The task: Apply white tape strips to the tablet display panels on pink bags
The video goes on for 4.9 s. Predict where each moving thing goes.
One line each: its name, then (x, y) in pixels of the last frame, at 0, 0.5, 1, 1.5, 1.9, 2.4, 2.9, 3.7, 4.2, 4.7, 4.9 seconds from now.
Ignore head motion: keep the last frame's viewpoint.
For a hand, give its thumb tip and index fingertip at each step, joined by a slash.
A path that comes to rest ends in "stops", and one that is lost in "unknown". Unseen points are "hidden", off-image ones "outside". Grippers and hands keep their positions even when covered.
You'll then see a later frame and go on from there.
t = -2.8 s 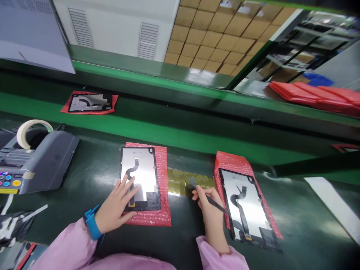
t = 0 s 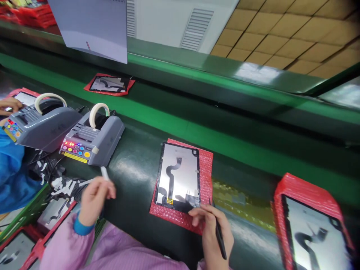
black tweezers: (219, 234) (203, 184) (183, 171) (243, 185) outside outside outside (272, 220) (220, 241) (192, 238) (191, 238)
tablet display panel on pink bag: (315, 234) (315, 234) (315, 234) (315, 234) (326, 244) (295, 231) (259, 216) (176, 182) stops
white tape strip: (105, 175) (175, 187) (171, 183) (171, 181) hidden hidden hidden hidden hidden hidden hidden
small black adhesive patch: hidden hidden hidden hidden hidden hidden hidden (242, 200) (188, 211) (173, 213) (172, 213)
left hand: (112, 183)/(114, 188) (171, 207)/(173, 194) (168, 197)/(171, 193) (168, 199)/(171, 192) (171, 183)/(175, 177) outside/(310, 250) (237, 225)/(225, 192) (159, 185)/(153, 166) (156, 214)/(167, 203) (157, 214)/(165, 207) (158, 214)/(163, 209)
right hand: (205, 209)/(198, 209) (180, 180)/(196, 183) (167, 168)/(181, 172) (228, 176)/(237, 181) outside unknown

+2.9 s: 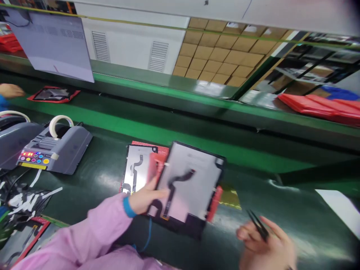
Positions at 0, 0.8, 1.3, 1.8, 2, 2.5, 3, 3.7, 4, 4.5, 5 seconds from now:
black tweezers: (259, 225) (206, 192) (166, 215) (148, 221) (147, 221) (147, 223) (164, 221) (144, 194) (144, 174) (140, 172) (158, 164)
tablet display panel on pink bag: (188, 187) (138, 178) stops
white tape strip: (36, 178) (36, 178) (36, 178) (36, 178) (36, 178) (36, 178) (36, 178) (118, 202) (123, 185) (128, 185) (130, 187)
small black adhesive patch: hidden (189, 183) (146, 200) (135, 205) (135, 205) (135, 205) (135, 207) hidden hidden hidden hidden
left hand: (171, 196)/(172, 177) (123, 183)/(118, 168) (121, 209)/(129, 196) (123, 210)/(130, 202) (123, 210)/(128, 204) (123, 211)/(130, 206) (66, 184)/(88, 180) (123, 212)/(127, 215) (120, 199)/(128, 193) (125, 193)/(129, 185) (128, 205)/(130, 196)
right hand: (262, 232)/(259, 225) (191, 178)/(197, 186) (154, 199)/(157, 211) (137, 207)/(141, 220) (135, 207)/(138, 217) (135, 208)/(138, 218) (153, 204)/(157, 210) (123, 197)/(137, 197) (127, 174)/(143, 175) (126, 171)/(139, 174) (150, 159)/(159, 161)

